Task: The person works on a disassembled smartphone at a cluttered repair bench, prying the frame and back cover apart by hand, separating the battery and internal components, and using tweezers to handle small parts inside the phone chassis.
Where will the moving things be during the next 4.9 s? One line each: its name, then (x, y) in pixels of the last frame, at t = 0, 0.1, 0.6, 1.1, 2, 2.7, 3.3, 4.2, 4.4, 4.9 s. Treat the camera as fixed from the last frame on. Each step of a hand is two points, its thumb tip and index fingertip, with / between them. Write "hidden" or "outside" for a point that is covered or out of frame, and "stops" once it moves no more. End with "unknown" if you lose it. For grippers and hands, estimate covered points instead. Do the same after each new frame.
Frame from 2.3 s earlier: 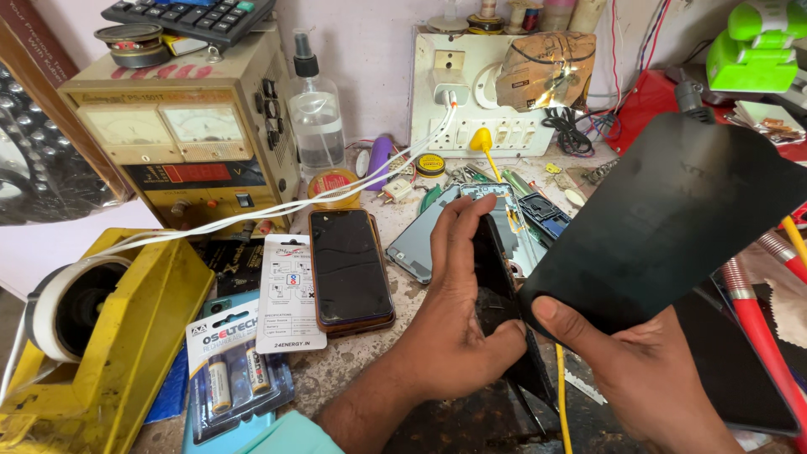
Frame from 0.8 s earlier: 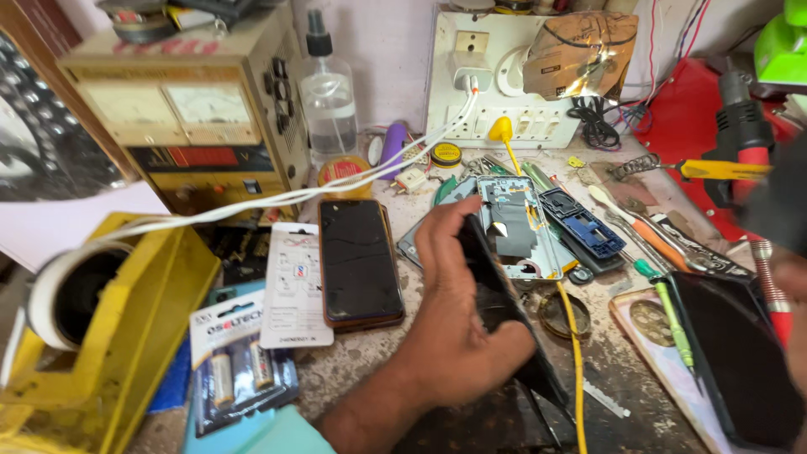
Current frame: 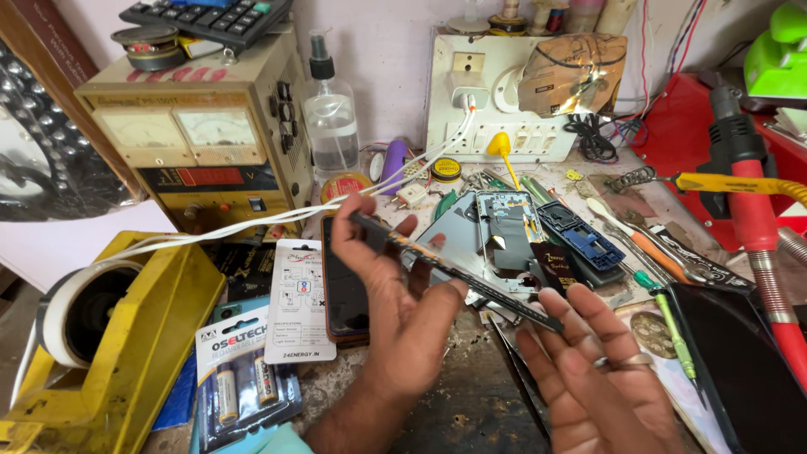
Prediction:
black smartphone screen and frame assembly: (456, 271) (451, 269) (449, 265) (453, 265) (526, 326) (495, 318) (485, 324) (469, 330) (468, 326) (490, 356)
left hand: (449, 288)/(359, 198) (448, 285)/(353, 203) (452, 292)/(339, 203) (463, 294)/(338, 212) (531, 379)/(537, 230) (496, 366)/(492, 247) (496, 354)/(479, 241) (495, 366)/(466, 263) (494, 366)/(461, 256) (472, 383)/(469, 274)
right hand: (577, 360)/(580, 297) (563, 352)/(570, 295) (552, 322)/(549, 280) (563, 316)/(557, 269) (532, 357)/(596, 234) (550, 364)/(584, 277) (541, 344)/(549, 280) (551, 356)/(539, 306) (551, 351)/(523, 296) (531, 366)/(514, 286)

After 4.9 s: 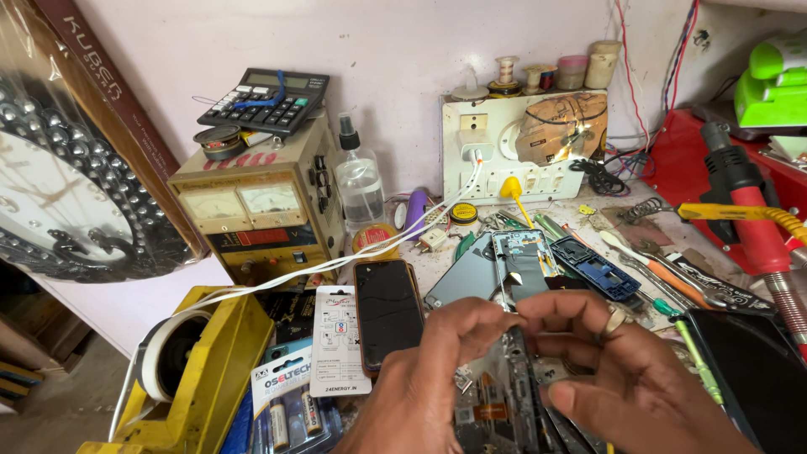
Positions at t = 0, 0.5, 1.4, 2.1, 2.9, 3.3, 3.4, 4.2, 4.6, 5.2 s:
black smartphone screen and frame assembly: (517, 388) (532, 407) (520, 399) (509, 405) (487, 356) (487, 361) (487, 356) (500, 353) (508, 351) (484, 349)
left hand: (499, 413)/(488, 309) (520, 422)/(516, 347) outside/(475, 367) (505, 442)/(462, 379) (508, 374)/(431, 317) (506, 352)/(428, 307) (511, 347)/(430, 301) (550, 384)/(467, 291) (553, 385)/(486, 277) (522, 355)/(470, 271)
right hand: (561, 398)/(537, 319) (565, 411)/(538, 331) (556, 400)/(537, 327) (529, 377)/(511, 326) (518, 402)/(506, 319) (524, 386)/(519, 293) (525, 384)/(522, 286) (522, 400)/(576, 308) (535, 393)/(598, 308) (542, 389)/(550, 296)

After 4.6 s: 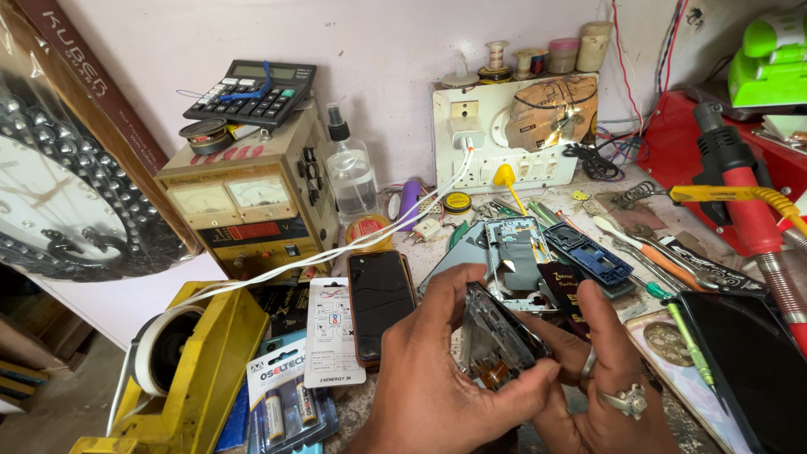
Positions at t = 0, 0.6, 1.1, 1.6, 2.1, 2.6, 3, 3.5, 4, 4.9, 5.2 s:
black smartphone screen and frame assembly: (502, 338) (479, 337) (473, 332) (470, 330) (477, 327) (476, 331) (478, 334) (469, 332) stops
metal tweezers: (561, 431) (561, 431) (561, 431) (561, 431) (561, 431) (546, 389) (595, 338) (648, 427) (595, 445) (540, 440) (532, 434)
left hand: (546, 370)/(479, 265) (516, 341)/(464, 260) (493, 324)/(452, 252) (492, 325)/(434, 245) (495, 326)/(441, 247) (494, 346)/(434, 266) (499, 350)/(438, 270) (483, 343)/(421, 270) (483, 341)/(419, 270) (489, 342)/(416, 276) (491, 345)/(419, 278)
right hand: (530, 379)/(591, 293) (538, 374)/(545, 282) (511, 377)/(506, 283) (557, 381)/(559, 344) (577, 415)/(587, 390) (562, 430)/(575, 383) (614, 398)/(616, 341) (608, 414)/(626, 383) (572, 434)/(585, 418) (519, 453)/(526, 413) (518, 450)/(518, 438)

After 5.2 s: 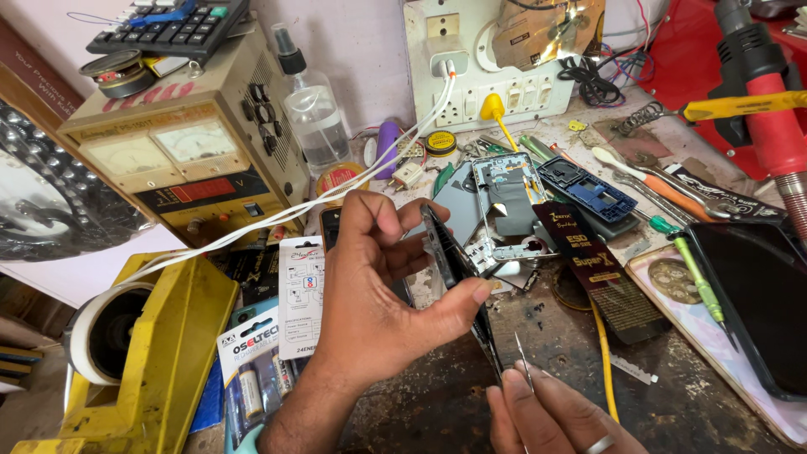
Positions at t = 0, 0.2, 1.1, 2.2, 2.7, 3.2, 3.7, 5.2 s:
black smartphone screen and frame assembly: (462, 288) (460, 288) (464, 289) (468, 288) (472, 283) (473, 275) (471, 275) (478, 283)
metal tweezers: (530, 388) (540, 394) (610, 407) (594, 408) (538, 392) (538, 376) (605, 388) (542, 359)
left hand: (483, 297)/(400, 231) (478, 294)/(397, 229) (482, 300)/(400, 232) (487, 295)/(401, 233) (493, 293)/(407, 230) (496, 280)/(410, 222) (477, 268)/(400, 220) (495, 271)/(409, 224)
right hand: (513, 393)/(514, 383) (527, 392)/(532, 375) (517, 370)/(522, 356) (521, 372)/(524, 360) (521, 387)/(518, 375) (535, 389)/(526, 372) (546, 367)/(545, 357) (551, 381)/(543, 363)

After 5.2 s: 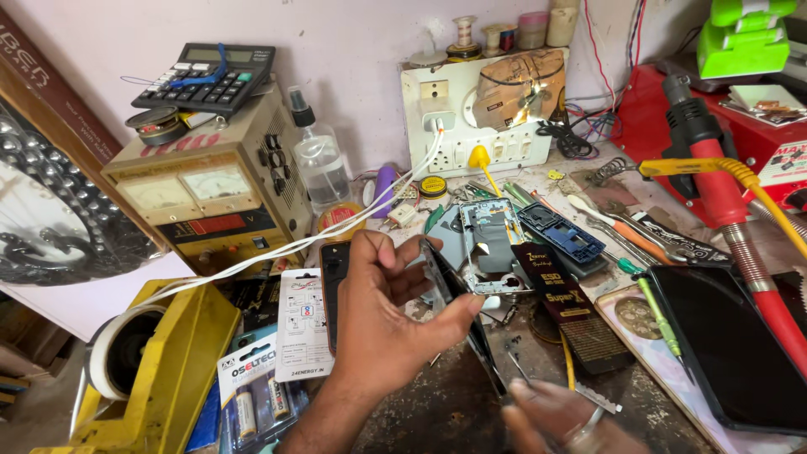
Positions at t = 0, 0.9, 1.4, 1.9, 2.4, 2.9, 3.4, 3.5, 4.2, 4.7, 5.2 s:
black smartphone screen and frame assembly: (462, 315) (486, 353) (481, 365) (483, 360) (479, 348) (478, 349) (480, 352) (479, 352) (482, 341) (498, 354) (509, 361)
metal tweezers: (532, 397) (526, 385) (571, 390) (540, 386) (511, 387) (511, 381) (503, 381) (504, 381) (500, 348) (638, 375) (593, 308)
left hand: (477, 304)/(400, 260) (519, 388)/(429, 358) (520, 391)/(429, 353) (509, 376)/(431, 360) (496, 363)/(430, 359) (487, 358)/(427, 370) (493, 355)/(438, 379) (490, 358)/(436, 376) (489, 342)/(437, 374) (532, 384)/(438, 362) (544, 406)/(465, 383)
right hand: (540, 420)/(533, 402) (546, 400)/(523, 366) (505, 363)/(513, 329) (511, 378)/(513, 333) (521, 403)/(506, 353) (527, 413)/(505, 368) (497, 391)/(517, 362) (493, 393)/(507, 366) (515, 379)/(516, 355) (558, 316)/(541, 285) (622, 316)/(615, 277)

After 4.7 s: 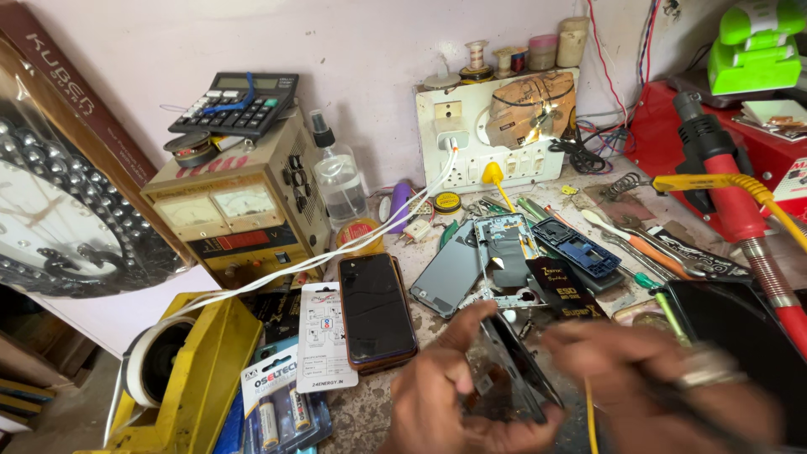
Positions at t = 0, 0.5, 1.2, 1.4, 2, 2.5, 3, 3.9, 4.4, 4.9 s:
black smartphone screen and frame assembly: (514, 368) (526, 375) (503, 351) (494, 347) (485, 347) (538, 320) (501, 326) (491, 341) (524, 334) (521, 328)
metal tweezers: (656, 388) (611, 324) (616, 326) stops
left hand: (550, 399)/(455, 376) (562, 421)/(483, 397) (480, 434)/(535, 420) outside/(544, 440) outside/(532, 447) (497, 409)/(454, 281) (502, 370)/(476, 230) (482, 361)/(468, 230) (527, 382)/(465, 256) (542, 424)/(558, 345)
right hand: (574, 331)/(556, 300) (642, 332)/(632, 293) (568, 399)/(530, 372) (558, 447)/(506, 364) outside/(508, 380) (563, 430)/(539, 320) (528, 427)/(513, 321) (519, 444)/(503, 329) (556, 438)/(535, 323) (556, 431)/(538, 325)

